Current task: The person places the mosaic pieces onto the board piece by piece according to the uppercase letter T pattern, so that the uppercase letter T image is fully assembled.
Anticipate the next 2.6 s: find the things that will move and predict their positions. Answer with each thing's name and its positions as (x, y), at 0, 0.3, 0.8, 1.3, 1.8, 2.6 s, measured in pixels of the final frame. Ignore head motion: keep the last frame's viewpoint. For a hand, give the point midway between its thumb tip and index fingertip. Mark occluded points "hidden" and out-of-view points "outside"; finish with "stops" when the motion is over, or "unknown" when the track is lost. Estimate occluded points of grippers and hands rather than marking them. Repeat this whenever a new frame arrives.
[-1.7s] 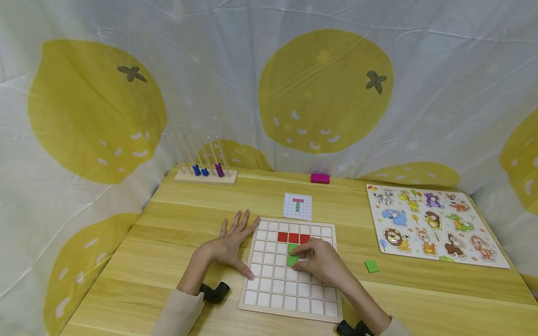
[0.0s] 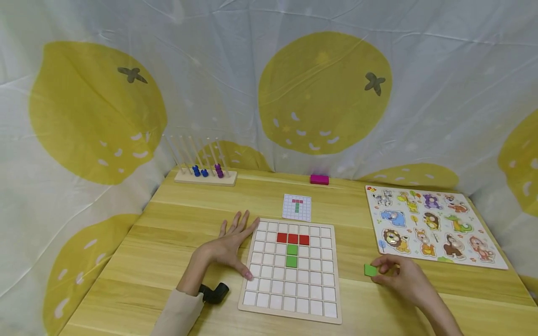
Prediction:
green square mosaic tile: (371, 271) (366, 269) (335, 266) (305, 268) (293, 274) (291, 274)
right hand: (368, 274) (363, 272) (332, 268) (301, 271) (288, 279) (286, 280)

